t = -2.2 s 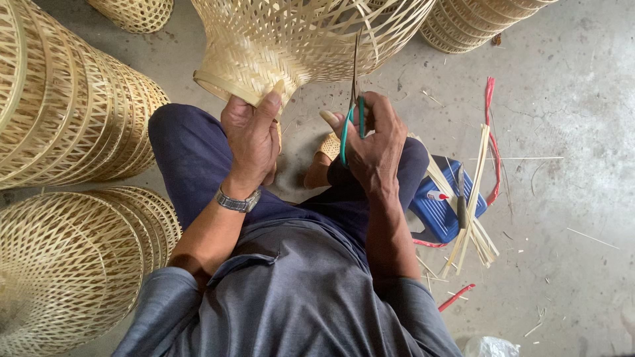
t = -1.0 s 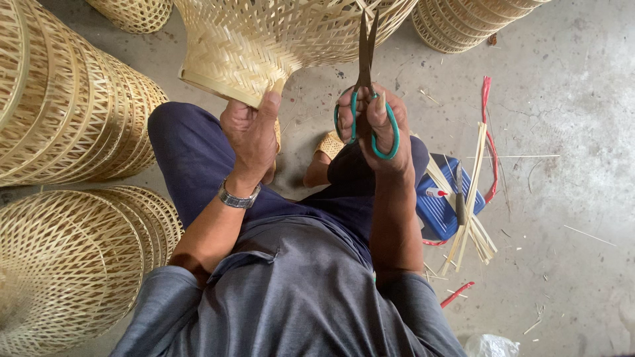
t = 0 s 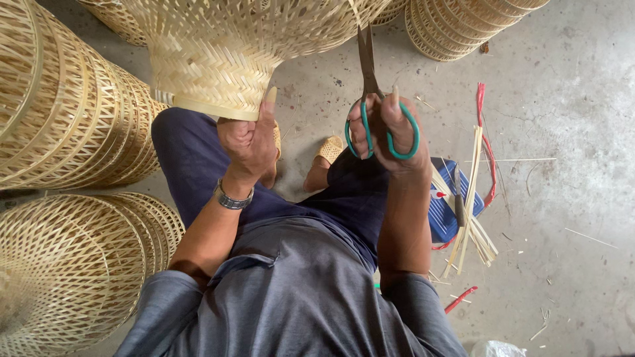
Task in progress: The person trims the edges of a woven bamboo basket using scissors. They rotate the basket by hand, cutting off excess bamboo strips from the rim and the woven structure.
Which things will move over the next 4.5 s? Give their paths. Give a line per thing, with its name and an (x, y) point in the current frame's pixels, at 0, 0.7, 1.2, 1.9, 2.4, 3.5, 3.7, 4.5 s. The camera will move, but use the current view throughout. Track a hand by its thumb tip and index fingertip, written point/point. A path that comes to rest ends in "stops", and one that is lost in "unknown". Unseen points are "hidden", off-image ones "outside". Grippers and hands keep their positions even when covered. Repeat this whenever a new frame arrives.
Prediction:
flared woven bamboo basket: (243, 35) (254, 28) (247, 27) (265, 30) (260, 31) (258, 28) (261, 24) (267, 32)
teal-handled scissors: (372, 91) (386, 96) (388, 94) (363, 109) (369, 105) (370, 101) (371, 97) (369, 96)
left hand: (271, 101)/(273, 98) (260, 95)/(261, 90) (258, 92)/(260, 92) (266, 98)/(269, 93) (263, 97)/(267, 94) (265, 94)/(266, 88) (266, 93)/(268, 85) (271, 94)/(267, 84)
right hand: (398, 101)/(359, 116) (424, 100)/(369, 124) (426, 101)/(373, 122) (348, 118)/(352, 121) (347, 121)/(380, 113) (347, 119)/(382, 122) (345, 116)/(380, 115) (346, 113)/(382, 116)

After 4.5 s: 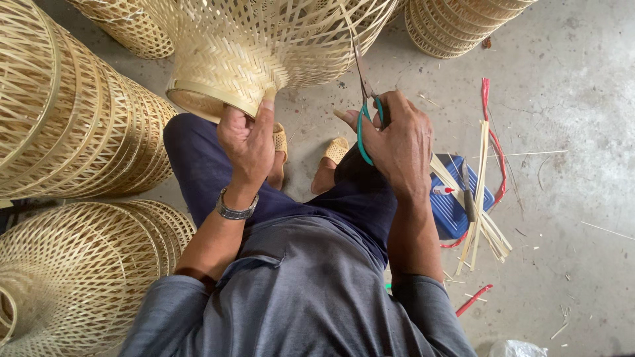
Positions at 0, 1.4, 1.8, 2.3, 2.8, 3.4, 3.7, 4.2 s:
flared woven bamboo basket: (263, 42) (269, 38) (268, 38) (286, 42) (299, 45) (298, 45) (292, 43) (273, 36)
teal-handled scissors: (365, 97) (379, 97) (375, 103) (372, 103) (370, 98) (372, 100) (374, 99) (390, 100)
left hand: (270, 101)/(266, 92) (268, 104)/(269, 96) (267, 99)/(266, 89) (267, 102)/(269, 97) (266, 107)/(267, 99) (265, 107)/(267, 96) (268, 104)/(268, 94) (248, 88)/(252, 81)
right hand: (344, 115)/(380, 116) (415, 102)/(363, 121) (406, 114)/(362, 123) (397, 116)/(354, 123) (403, 105)/(358, 120) (406, 108)/(357, 127) (406, 106)/(358, 123) (372, 125)/(400, 96)

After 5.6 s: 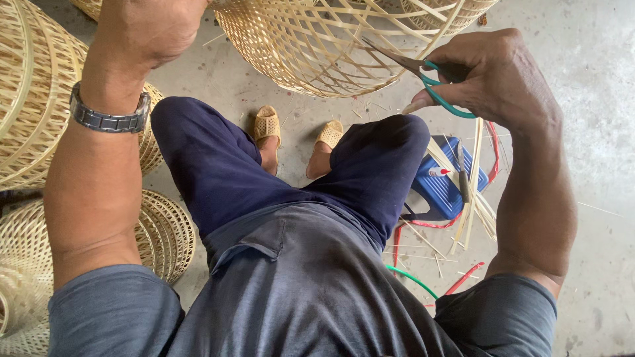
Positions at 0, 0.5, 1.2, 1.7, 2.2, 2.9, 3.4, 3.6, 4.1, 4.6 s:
flared woven bamboo basket: hidden hidden (308, 28) (266, 19) (255, 20) (235, 18) (221, 15) (211, 15) (230, 13) (226, 16)
teal-handled scissors: (420, 72) (415, 75) (427, 65) (387, 84) (358, 80) (351, 76) (360, 76) (369, 77) (383, 82) (335, 73)
right hand: (415, 103)/(433, 69) (412, 106)/(426, 70) (426, 105)/(408, 83) (443, 111)/(356, 107) (324, 117)/(360, 88) (308, 108)/(366, 86) (321, 111)/(374, 94) (337, 111)/(384, 93) (378, 108)/(381, 99) (295, 92)/(340, 85)

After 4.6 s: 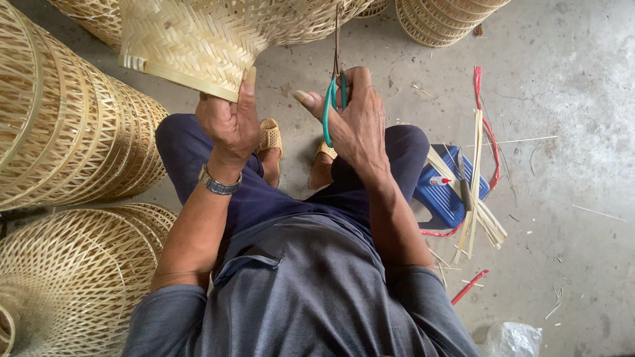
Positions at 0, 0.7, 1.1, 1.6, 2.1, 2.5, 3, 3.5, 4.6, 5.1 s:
flared woven bamboo basket: (230, 25) (244, 27) (237, 31) (229, 31) (241, 31) (240, 29) (274, 43) (267, 43) (267, 37) (273, 38)
teal-handled scissors: (336, 77) (337, 75) (339, 80) (365, 87) (342, 83) (332, 82) (359, 75) (343, 84) (338, 77) (354, 83)
left hand: (248, 80)/(242, 70) (254, 90)/(251, 83) (254, 93)/(251, 87) (243, 83)/(239, 73) (252, 93)/(247, 87) (251, 95)/(246, 86) (279, 110)/(276, 105) (271, 107)/(268, 102) (277, 106)/(271, 99) (278, 110)/(276, 108)
right hand: (298, 97)/(342, 90) (299, 98)/(343, 90) (300, 110)/(350, 98) (340, 123)/(381, 102) (307, 113)/(352, 100) (294, 106)/(340, 94) (310, 93)/(360, 80) (307, 108)/(352, 97) (301, 99)/(346, 89) (315, 102)/(362, 91)

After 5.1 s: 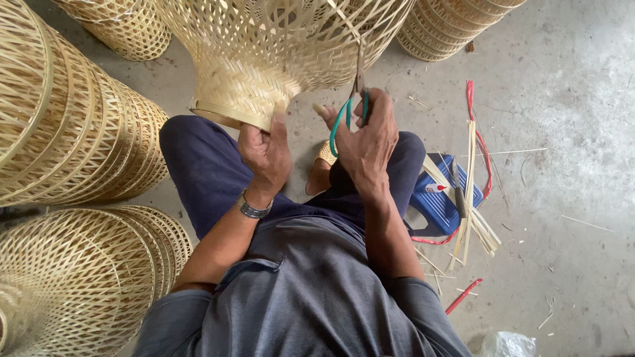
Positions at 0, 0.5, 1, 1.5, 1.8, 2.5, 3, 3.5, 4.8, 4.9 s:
flared woven bamboo basket: (278, 46) (262, 46) (255, 41) (250, 40) (256, 40) (284, 42) (295, 45) stops
left hand: (280, 115)/(278, 113) (273, 112)/(267, 102) (272, 111)/(265, 98) (261, 107)/(258, 95) (260, 110)/(258, 101) (285, 113)/(281, 103) (295, 118)/(291, 107) stops
right hand: (317, 109)/(364, 99) (309, 118)/(356, 107) (311, 118)/(358, 109) (326, 127)/(369, 120) (326, 123)/(360, 117) (311, 105)/(350, 99) (327, 102)/(349, 99) (334, 100)/(347, 97) (340, 95)/(346, 112) (340, 93)/(347, 114)

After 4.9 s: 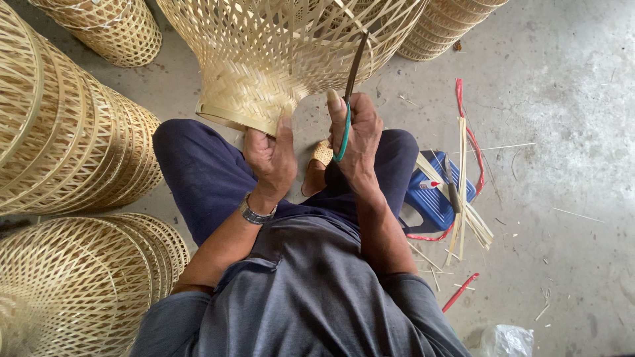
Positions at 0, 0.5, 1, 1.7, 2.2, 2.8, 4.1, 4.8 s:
flared woven bamboo basket: (283, 50) (270, 48) (274, 48) (282, 46) (289, 39) (280, 37) (271, 44) (287, 52)
teal-handled scissors: (348, 97) (380, 100) (352, 102) (359, 100) (369, 108) (361, 116) (366, 102) (369, 92)
left hand: (286, 122)/(282, 110) (267, 110)/(267, 106) (267, 112)/(264, 106) (267, 110)/(266, 102) (250, 89)/(248, 87) (242, 82)/(240, 76) (246, 88)/(243, 78) (259, 85)/(256, 75)
right hand: (333, 96)/(340, 116) (364, 117)/(355, 100) (365, 110)/(336, 115) (382, 104)/(345, 116) (397, 104)/(360, 133) (391, 119)/(350, 133) (355, 118)/(386, 120) (355, 88)/(375, 77)

